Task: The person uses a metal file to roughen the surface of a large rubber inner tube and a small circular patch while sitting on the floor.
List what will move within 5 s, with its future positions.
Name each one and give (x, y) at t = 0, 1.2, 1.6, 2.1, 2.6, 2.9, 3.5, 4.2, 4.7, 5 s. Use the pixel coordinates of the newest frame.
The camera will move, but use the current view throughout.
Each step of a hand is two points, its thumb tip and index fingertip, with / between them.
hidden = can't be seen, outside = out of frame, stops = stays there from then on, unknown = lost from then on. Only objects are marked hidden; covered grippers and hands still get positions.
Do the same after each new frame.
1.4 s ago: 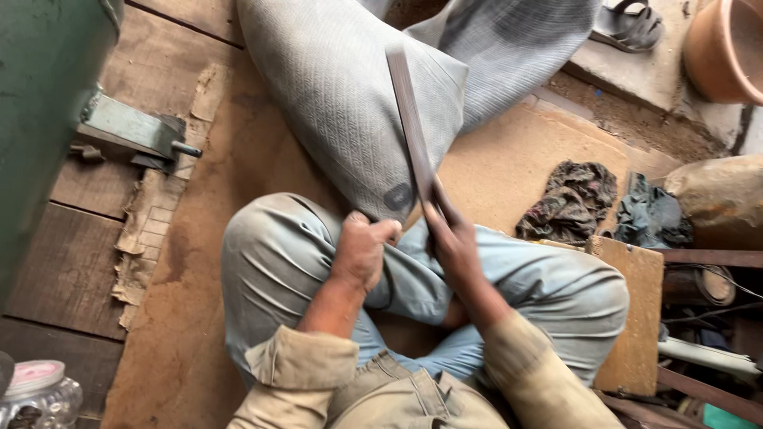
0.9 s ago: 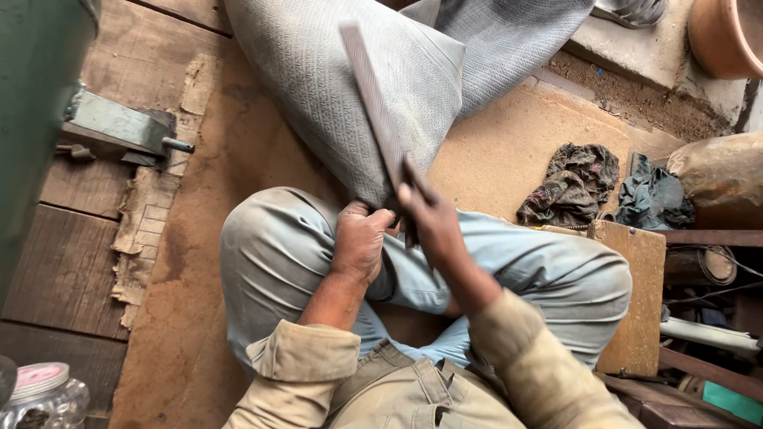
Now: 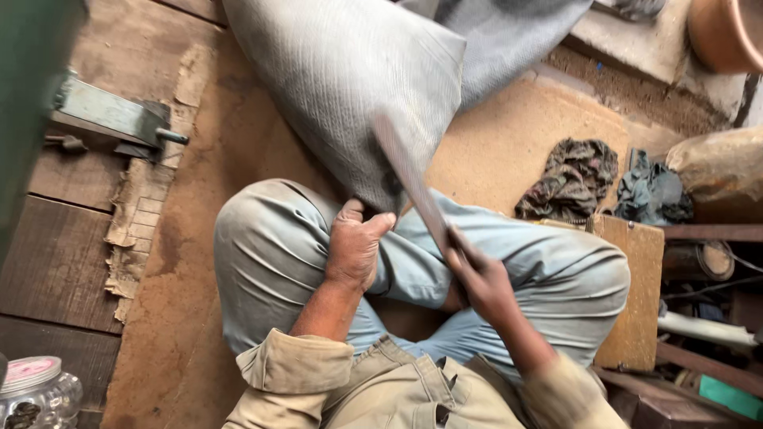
long flat metal file: (420, 197) (399, 140) (405, 198) (425, 246) (419, 165) (394, 190) (413, 220) (404, 193) (431, 237) (396, 124)
right hand: (447, 250)/(447, 225) (428, 216)/(429, 190) (433, 259)/(431, 234) (459, 293)/(454, 265) (443, 228)/(443, 203) (421, 252)/(419, 225) (439, 274)/(439, 247) (425, 248)/(427, 220) (452, 281)/(451, 252) (414, 189)/(414, 165)

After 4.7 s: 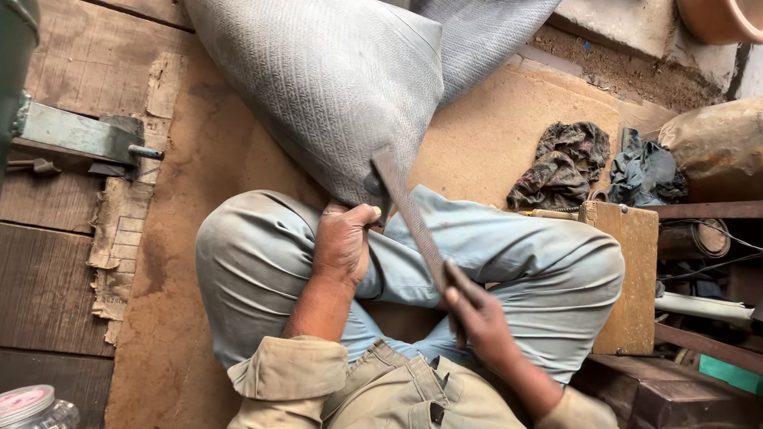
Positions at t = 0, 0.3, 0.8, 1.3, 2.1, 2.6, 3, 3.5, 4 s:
long flat metal file: (420, 236) (378, 122) (401, 211) (421, 235) (401, 210) (426, 234) (388, 108) (394, 169) (421, 240)
left hand: (376, 210)/(374, 192) (373, 209)/(378, 202) (376, 212)/(376, 209) (369, 213)/(370, 190) (374, 206)/(375, 206) (377, 214)/(376, 200) (375, 213)/(380, 199) (382, 211)/(383, 207) (381, 210)/(380, 201)
right hand: (442, 280)/(441, 250) (399, 189)/(400, 163) (422, 268)/(422, 241) (444, 282)/(440, 256) (424, 266)/(426, 239) (446, 277)/(442, 253) (405, 180)/(406, 153) (410, 226)/(411, 200) (437, 290)/(438, 256)

